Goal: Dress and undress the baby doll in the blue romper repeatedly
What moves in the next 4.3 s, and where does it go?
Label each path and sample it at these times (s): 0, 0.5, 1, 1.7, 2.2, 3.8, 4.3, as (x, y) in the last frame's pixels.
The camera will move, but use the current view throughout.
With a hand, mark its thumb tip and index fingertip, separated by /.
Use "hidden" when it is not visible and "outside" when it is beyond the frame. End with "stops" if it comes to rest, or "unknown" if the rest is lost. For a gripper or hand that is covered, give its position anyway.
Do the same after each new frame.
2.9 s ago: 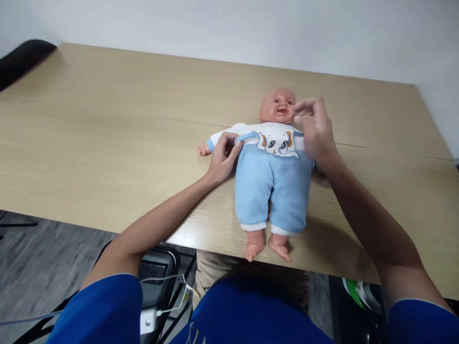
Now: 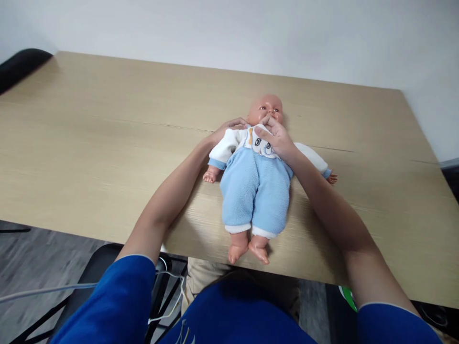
left hand: (250, 130)/(244, 130) (244, 121)/(239, 119) (292, 150)/(291, 146) (299, 148)/(302, 146) (299, 139)/(293, 140) (284, 136)/(291, 132) (283, 142)/(287, 133)
right hand: (251, 126)/(261, 130) (277, 141)/(286, 146) (313, 182)/(322, 169) (296, 156)/(294, 140) (290, 158)/(288, 154) (295, 142)/(289, 147) (315, 172)/(319, 165)

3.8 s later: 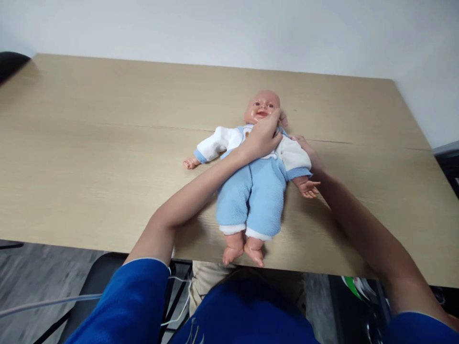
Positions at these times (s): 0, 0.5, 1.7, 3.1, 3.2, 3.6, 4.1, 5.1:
left hand: (280, 131)/(287, 127) (279, 137)/(283, 128) (287, 155)/(280, 153) (228, 150)/(225, 152) (228, 151)/(225, 152) (229, 140)/(227, 134) (294, 157)/(299, 137) (282, 128)/(278, 117)
right hand: (291, 137)/(286, 142) (313, 166)/(317, 158) (283, 164)/(290, 163) (285, 162)/(289, 160) (285, 162)/(289, 159) (299, 162)/(305, 150) (304, 169)/(316, 148) (289, 173)/(290, 163)

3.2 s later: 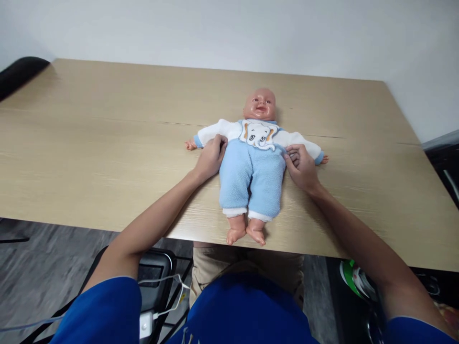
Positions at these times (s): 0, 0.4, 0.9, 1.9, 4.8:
baby doll in white top: (255, 155) (256, 155) (255, 154) (250, 154) (206, 141)
blue elephant romper: (253, 172) (253, 173) (252, 173) (248, 177) (200, 156)
left hand: (229, 143)/(226, 146) (229, 131)/(228, 127) (290, 150)/(294, 132) (278, 121)/(275, 112) (208, 193)/(202, 188)
right hand: (281, 153)/(285, 152) (295, 154)/(300, 144) (299, 160)/(310, 142) (286, 165)/(286, 156) (243, 150)/(239, 149)

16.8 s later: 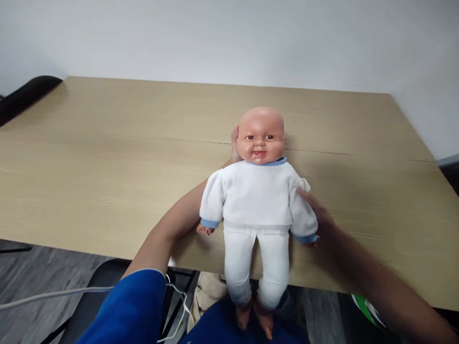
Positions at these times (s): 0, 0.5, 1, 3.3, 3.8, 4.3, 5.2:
baby doll in white top: (258, 212) (258, 194) (256, 186) (256, 186) (256, 187) (255, 182) (256, 176)
right hand: (290, 185)/(282, 194) (284, 194)/(290, 185) (285, 199)/(295, 182) (286, 199)/(292, 187) (286, 199)/(292, 187) (287, 198)/(291, 187) (289, 189)/(310, 165)

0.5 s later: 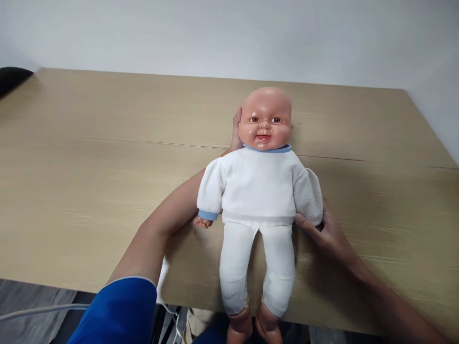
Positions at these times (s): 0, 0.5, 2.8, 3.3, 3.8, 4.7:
baby doll in white top: (260, 205) (257, 195) (257, 195) (257, 196) (256, 192) (258, 185)
right hand: (291, 211)/(297, 196) (292, 214)/(302, 194) (293, 214)/(298, 199) (292, 215)/(298, 200) (293, 213)/(297, 199) (295, 202)/(320, 174)

